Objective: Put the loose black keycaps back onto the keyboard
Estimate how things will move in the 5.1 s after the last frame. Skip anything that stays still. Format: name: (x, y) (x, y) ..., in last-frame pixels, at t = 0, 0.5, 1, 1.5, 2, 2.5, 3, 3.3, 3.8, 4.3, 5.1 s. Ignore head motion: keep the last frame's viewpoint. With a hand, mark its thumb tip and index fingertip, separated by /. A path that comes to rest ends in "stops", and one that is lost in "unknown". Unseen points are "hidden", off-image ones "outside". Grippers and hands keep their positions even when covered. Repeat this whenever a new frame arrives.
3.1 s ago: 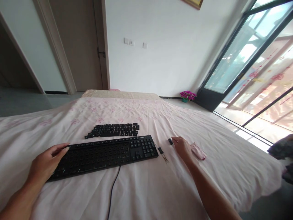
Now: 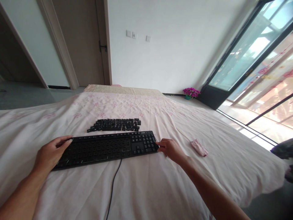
black wired keyboard: (110, 149) (111, 148) (111, 148) (110, 148) (111, 147) (110, 147) (111, 147) (114, 146) (125, 146) (137, 144) (139, 145)
oblong black keycap: (156, 145) (157, 146) (157, 146) (156, 145) (156, 146) (174, 143) stops
black wire keycap puller: (162, 148) (162, 148) (162, 148) (162, 148) (162, 148) (162, 148) (161, 146) (171, 140) (177, 139) stops
left hand: (71, 141)/(70, 138) (71, 141)/(70, 138) (71, 141)/(70, 138) (71, 141)/(70, 138) (71, 141)/(69, 137) (71, 141)/(70, 137) (68, 140)/(69, 136) (65, 140)/(67, 135) (73, 142)/(76, 134) (93, 141)/(93, 134) (89, 137)/(94, 135)
right hand: (158, 148)/(156, 147) (159, 146)/(157, 145) (159, 150)/(156, 145) (158, 148)/(154, 144) (157, 149)/(155, 149) (163, 155)/(153, 144) (166, 149)/(161, 140) (176, 142)/(170, 134) (161, 137)/(161, 132) (171, 136)/(169, 132) (140, 124)/(136, 123)

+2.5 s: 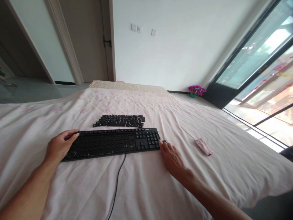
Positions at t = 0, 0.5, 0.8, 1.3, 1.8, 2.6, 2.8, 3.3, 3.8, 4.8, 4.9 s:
black wired keyboard: (114, 142) (116, 142) (118, 141) (129, 141) (141, 140) stops
black wire keycap puller: (165, 142) (166, 144) (176, 138) (182, 137) stops
left hand: (78, 134)/(77, 131) (75, 133)/(76, 130) (72, 133)/(74, 129) (80, 136)/(83, 128) (99, 135)/(99, 129) (95, 132)/(100, 130) (95, 132)/(100, 131) (96, 132)/(100, 131) (95, 132)/(101, 131) (115, 126)/(116, 122) (124, 123)/(125, 120)
right hand: (167, 152)/(157, 141) (170, 146)/(165, 137) (180, 140)/(175, 132) (166, 134)/(165, 130) (175, 133)/(173, 130) (145, 121)/(140, 120) (140, 120)/(136, 119) (130, 115)/(128, 115) (129, 117)/(129, 117) (135, 119)/(130, 118) (135, 121)/(130, 120)

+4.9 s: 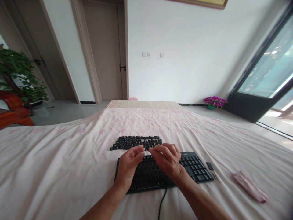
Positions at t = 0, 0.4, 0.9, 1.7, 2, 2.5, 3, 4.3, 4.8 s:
small black keycap: (147, 149) (155, 151) (161, 158) (151, 164) (145, 161) (144, 137) hidden hidden hidden
large black keycap: hidden hidden hidden hidden hidden hidden hidden (180, 143) (238, 159)
left hand: (143, 153)/(142, 148) (155, 153)/(152, 147) (159, 159)/(160, 153) (151, 162)/(148, 164) (145, 160)/(143, 165) (108, 147)/(108, 147) (108, 149)/(110, 149) (111, 152)/(111, 151) unknown
right hand: (155, 151)/(150, 151) (160, 156)/(156, 155) (166, 162)/(164, 159) (155, 165)/(152, 165) (147, 163)/(144, 164) (146, 137)/(145, 138) (147, 136)/(146, 136) (184, 149)/(182, 152) (243, 165)/(240, 171)

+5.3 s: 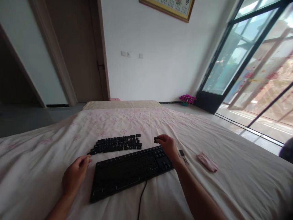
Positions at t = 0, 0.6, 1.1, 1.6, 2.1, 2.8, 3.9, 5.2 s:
large black keycap: (157, 140) (142, 139) stops
small black keycap: hidden hidden (100, 138) (95, 139) (92, 153) (95, 159) (99, 166) (97, 167)
right hand: (158, 139)/(158, 138) (138, 135)/(137, 135) (99, 137)/(98, 137) (94, 138)/(94, 139) (87, 153)/(88, 154) (92, 161)/(86, 158) (97, 168)/(96, 168) (99, 173)/(95, 172)

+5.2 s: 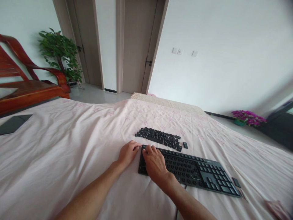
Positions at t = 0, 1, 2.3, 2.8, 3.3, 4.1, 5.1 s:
small black keycap: hidden (146, 128) (151, 149) (148, 150) stops
right hand: (149, 155)/(144, 153) (146, 127)/(146, 127) (151, 153)/(149, 150) (149, 152)/(149, 153) (148, 155)/(147, 155) (151, 157)/(147, 154) (149, 152)/(148, 154)

